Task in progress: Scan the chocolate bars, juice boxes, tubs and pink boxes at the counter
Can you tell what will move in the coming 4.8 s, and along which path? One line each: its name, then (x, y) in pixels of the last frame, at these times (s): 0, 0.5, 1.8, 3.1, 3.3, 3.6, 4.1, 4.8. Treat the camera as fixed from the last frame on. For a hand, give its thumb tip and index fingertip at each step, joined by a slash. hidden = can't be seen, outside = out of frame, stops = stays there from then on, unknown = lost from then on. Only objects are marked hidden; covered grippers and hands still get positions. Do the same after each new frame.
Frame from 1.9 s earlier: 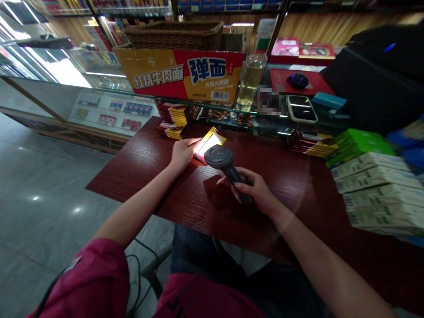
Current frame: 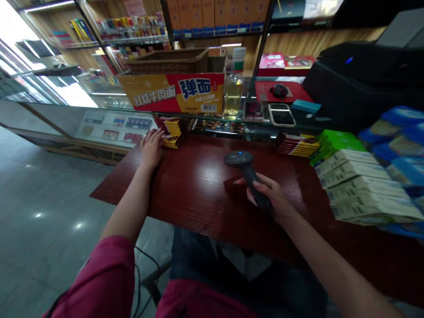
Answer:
dark gray barcode scanner: (248, 175) (222, 167) (322, 193) (230, 168) (224, 173) (224, 173) (302, 187) (328, 198)
yellow and maroon chocolate bar: hidden (201, 143) (304, 139) (298, 136) (298, 136) (298, 136) (298, 136) hidden
yellow and maroon chocolate bar: hidden hidden hidden (197, 141) (208, 150) (207, 153) (274, 143) (301, 134)
left hand: (162, 144)/(165, 132) (189, 142)/(191, 140) (292, 146)/(303, 143) (190, 142)/(190, 138) (202, 148)/(202, 146) (203, 149)/(204, 148) (266, 146)/(272, 141) (283, 153)/(301, 141)
right hand: (250, 180)/(242, 180) (224, 176)/(220, 170) (324, 204)/(316, 191) (233, 177)/(226, 174) (227, 184)/(222, 174) (227, 184)/(222, 175) (303, 195)/(295, 187) (331, 211)/(322, 201)

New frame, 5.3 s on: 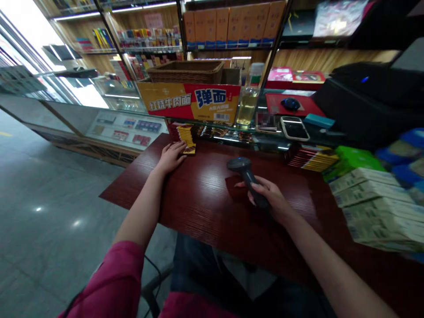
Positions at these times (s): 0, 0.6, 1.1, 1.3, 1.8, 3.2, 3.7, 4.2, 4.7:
dark gray barcode scanner: (248, 178) (236, 180) (261, 182) (300, 197) (352, 220) (230, 171) (228, 172) (285, 178) (338, 210)
yellow and maroon chocolate bar: (184, 148) (216, 161) (224, 163) (266, 153) (322, 149) (315, 147) (315, 147) (315, 147) hidden
yellow and maroon chocolate bar: hidden (180, 149) (180, 149) (180, 149) (180, 149) (208, 154) (205, 154) (244, 145) (330, 151)
left hand: (184, 155)/(188, 143) (214, 155)/(215, 155) (224, 157)/(223, 155) (263, 156)/(266, 151) (316, 156)/(326, 154) (202, 159)/(206, 153) (198, 150)/(198, 159) (239, 151)/(238, 145) (323, 154)/(330, 150)
right hand: (248, 183)/(242, 179) (241, 190)/(234, 181) (265, 192)/(253, 184) (304, 207)/(295, 196) (357, 234)/(340, 215) (233, 176)/(225, 173) (231, 179)/(223, 177) (287, 185)/(278, 181) (343, 215)/(329, 202)

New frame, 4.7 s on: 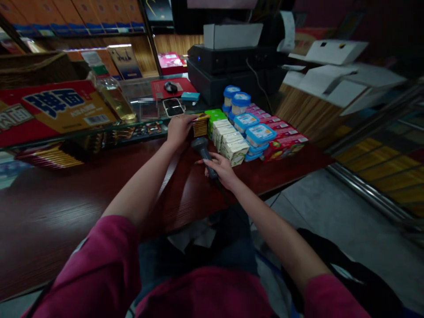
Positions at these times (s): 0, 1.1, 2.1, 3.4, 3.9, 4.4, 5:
dark gray barcode scanner: (206, 156) (134, 163) (128, 172) (213, 160) (177, 162) (115, 170) (120, 172)
yellow and maroon chocolate bar: hidden hidden (117, 159) (200, 143) stops
yellow and maroon chocolate bar: hidden hidden hidden hidden hidden (47, 151) (94, 157)
left hand: (194, 122)/(198, 117) (38, 163)/(30, 150) (104, 160)/(106, 155) (193, 148)/(200, 144) (142, 147)/(147, 139) (51, 160)/(49, 154) (92, 157)/(94, 154)
right hand: (204, 159)/(205, 154) (129, 167)/(136, 164) (128, 178)/(129, 173) (211, 167)/(213, 160) (177, 165)/(178, 165) (113, 172)/(117, 175) (117, 181)/(123, 173)

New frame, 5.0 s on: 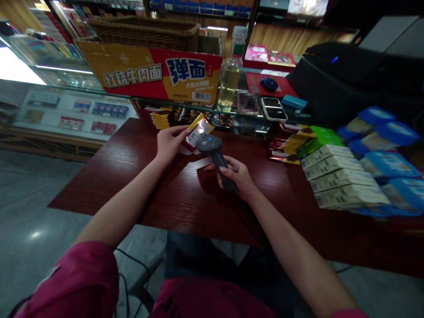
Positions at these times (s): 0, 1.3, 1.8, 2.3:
dark gray barcode scanner: (218, 158) (329, 204) (319, 194) (288, 168)
yellow and maroon chocolate bar: (197, 133) (300, 156) stops
left hand: (190, 130)/(190, 127) (280, 161)/(291, 159) (240, 143)/(245, 138) (222, 132)/(228, 121)
right hand: (219, 168)/(215, 158) (335, 217)/(319, 201) (325, 203)/(310, 193) (293, 172)/(279, 169)

